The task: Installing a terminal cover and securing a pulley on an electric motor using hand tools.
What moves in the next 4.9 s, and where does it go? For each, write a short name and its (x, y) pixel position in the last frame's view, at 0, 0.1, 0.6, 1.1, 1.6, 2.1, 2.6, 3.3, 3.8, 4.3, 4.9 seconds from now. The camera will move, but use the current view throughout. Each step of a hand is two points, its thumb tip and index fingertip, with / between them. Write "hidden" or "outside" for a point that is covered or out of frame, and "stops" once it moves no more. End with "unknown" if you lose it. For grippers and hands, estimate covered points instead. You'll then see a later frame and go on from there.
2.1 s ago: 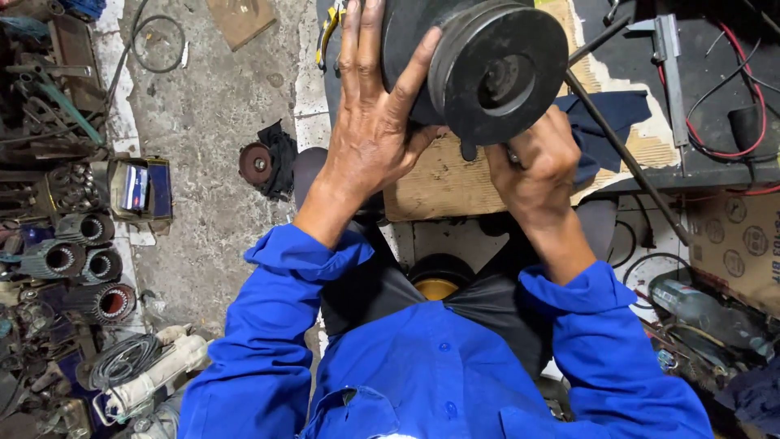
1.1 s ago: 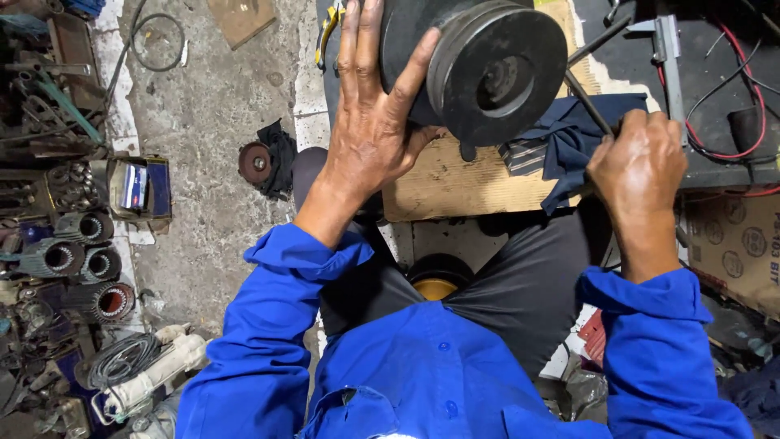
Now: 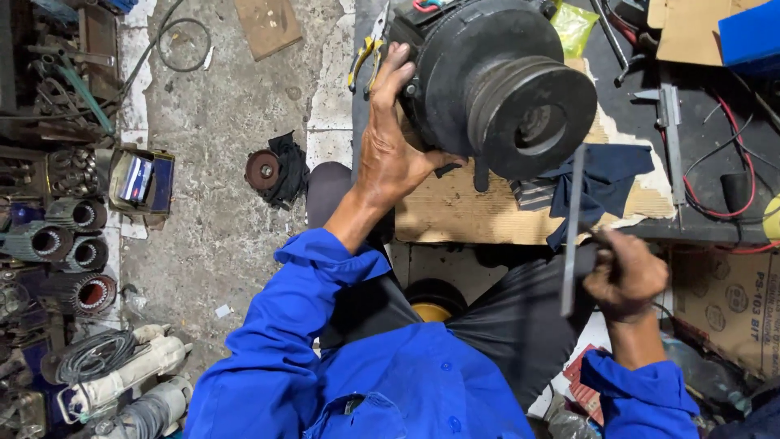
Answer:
T-handle socket wrench: (591, 234) (563, 249) (514, 257) (589, 234) (620, 192) (620, 192) (620, 192) (597, 167) (605, 167) (761, 143) (766, 95)
right hand: (606, 245)/(607, 226) (585, 251)/(582, 235) (553, 243)/(544, 233) (626, 239)/(623, 225) (524, 174)/(529, 157) (504, 156)/(507, 134) (510, 162)/(513, 147) (598, 186)/(607, 178) (594, 180)/(615, 163) (716, 185)/(740, 141) (717, 184)/(730, 145)

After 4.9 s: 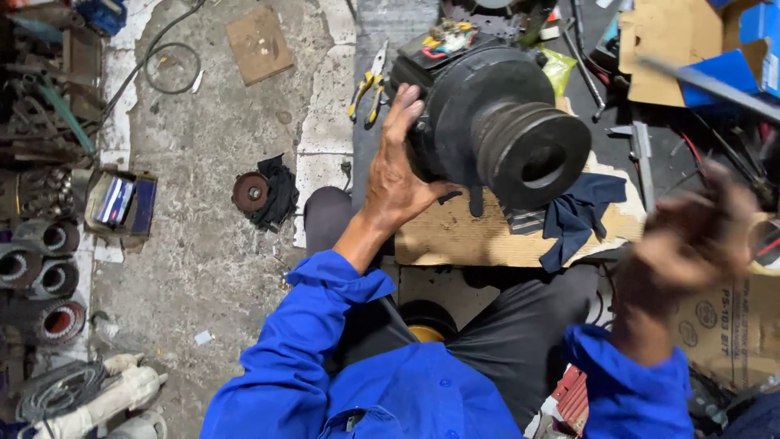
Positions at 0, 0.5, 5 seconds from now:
T-handle socket wrench: (725, 134) hidden (753, 172)
left hand: (472, 182)/(419, 105) (473, 184)/(416, 108) (475, 191)/(431, 116)

